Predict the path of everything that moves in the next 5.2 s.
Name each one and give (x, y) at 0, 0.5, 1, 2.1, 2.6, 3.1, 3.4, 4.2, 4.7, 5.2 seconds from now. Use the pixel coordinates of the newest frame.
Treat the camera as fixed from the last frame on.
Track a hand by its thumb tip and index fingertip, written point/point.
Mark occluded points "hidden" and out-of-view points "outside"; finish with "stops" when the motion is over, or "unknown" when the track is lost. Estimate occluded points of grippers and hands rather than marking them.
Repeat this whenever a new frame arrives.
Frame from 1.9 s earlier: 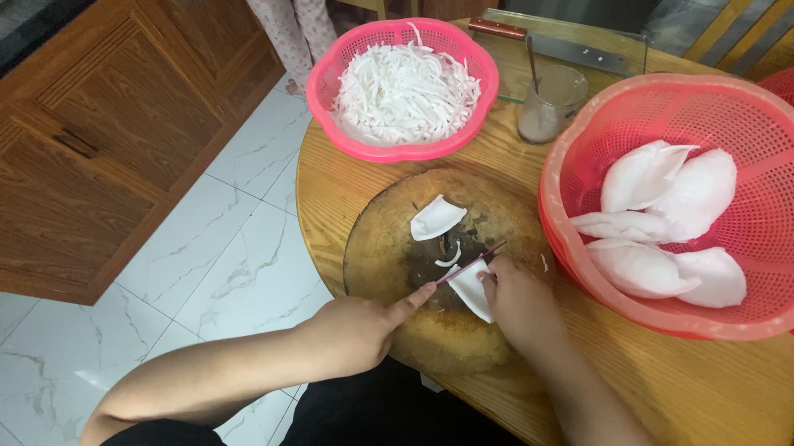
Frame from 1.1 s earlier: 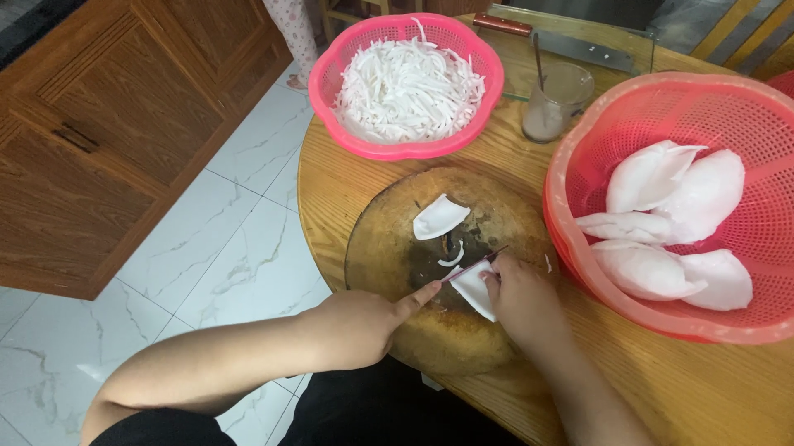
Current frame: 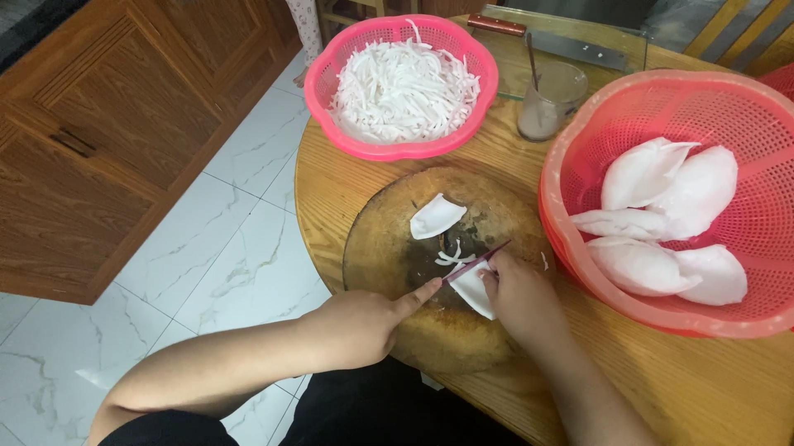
purple kitchen knife: (444, 280) (451, 274) (449, 279) (445, 283) (443, 293) (448, 288) (428, 297) (429, 297) (437, 298) (428, 294)
white coconut flesh piece: (474, 290) (476, 291) (475, 291) (477, 293) (477, 294) (477, 293) (480, 293) (480, 287) (482, 287) (492, 283)
left hand: (382, 331)/(440, 281) (399, 311)/(459, 265) (392, 325)/(445, 278) (406, 312)/(440, 266) (393, 336)/(443, 287) (392, 331)/(456, 275) (411, 307)/(438, 265) (409, 314)/(436, 269) (414, 315)/(446, 273) (413, 311)/(442, 260)
right hand: (483, 274)/(494, 279) (485, 273)/(495, 279) (483, 274)/(494, 278) (484, 276)/(495, 272) (483, 276)/(495, 279) (483, 276)/(496, 277) (485, 268)/(494, 263) (491, 277)/(500, 288) (489, 275)/(498, 291) (501, 274)/(514, 286)

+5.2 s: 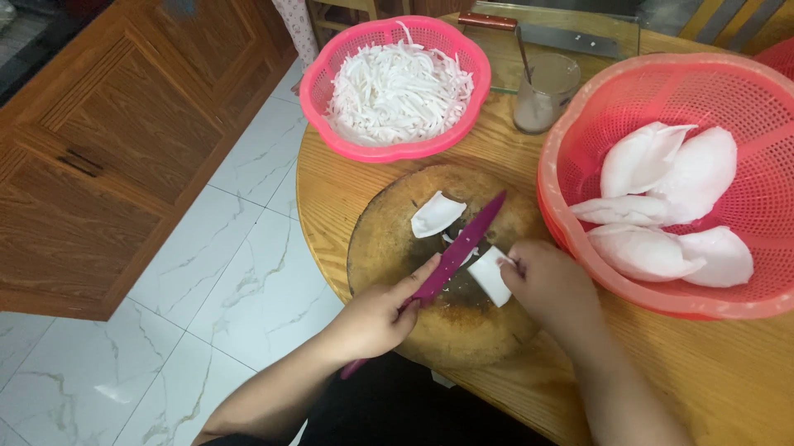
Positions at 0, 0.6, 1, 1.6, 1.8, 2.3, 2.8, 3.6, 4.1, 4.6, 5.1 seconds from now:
white coconut flesh piece: (493, 275) (473, 288) (469, 290) (469, 291) (470, 291) (471, 292) (472, 292) (469, 282) stops
left hand: (414, 306)/(440, 254) (410, 305)/(434, 252) (412, 310)/(446, 262) (411, 316)/(458, 260) (422, 304)/(457, 252) (418, 303)/(453, 256) (434, 302)/(463, 253) (418, 295)/(445, 245) (427, 301)/(457, 248) (414, 294)/(446, 243) (430, 297)/(453, 248)
right hand: (500, 265)/(515, 277) (482, 295)/(477, 272) (480, 297)/(477, 282) (481, 298)/(478, 286) (481, 301)/(479, 287) (482, 299)/(481, 286) (481, 301)/(480, 286) (485, 301)/(475, 274) stops

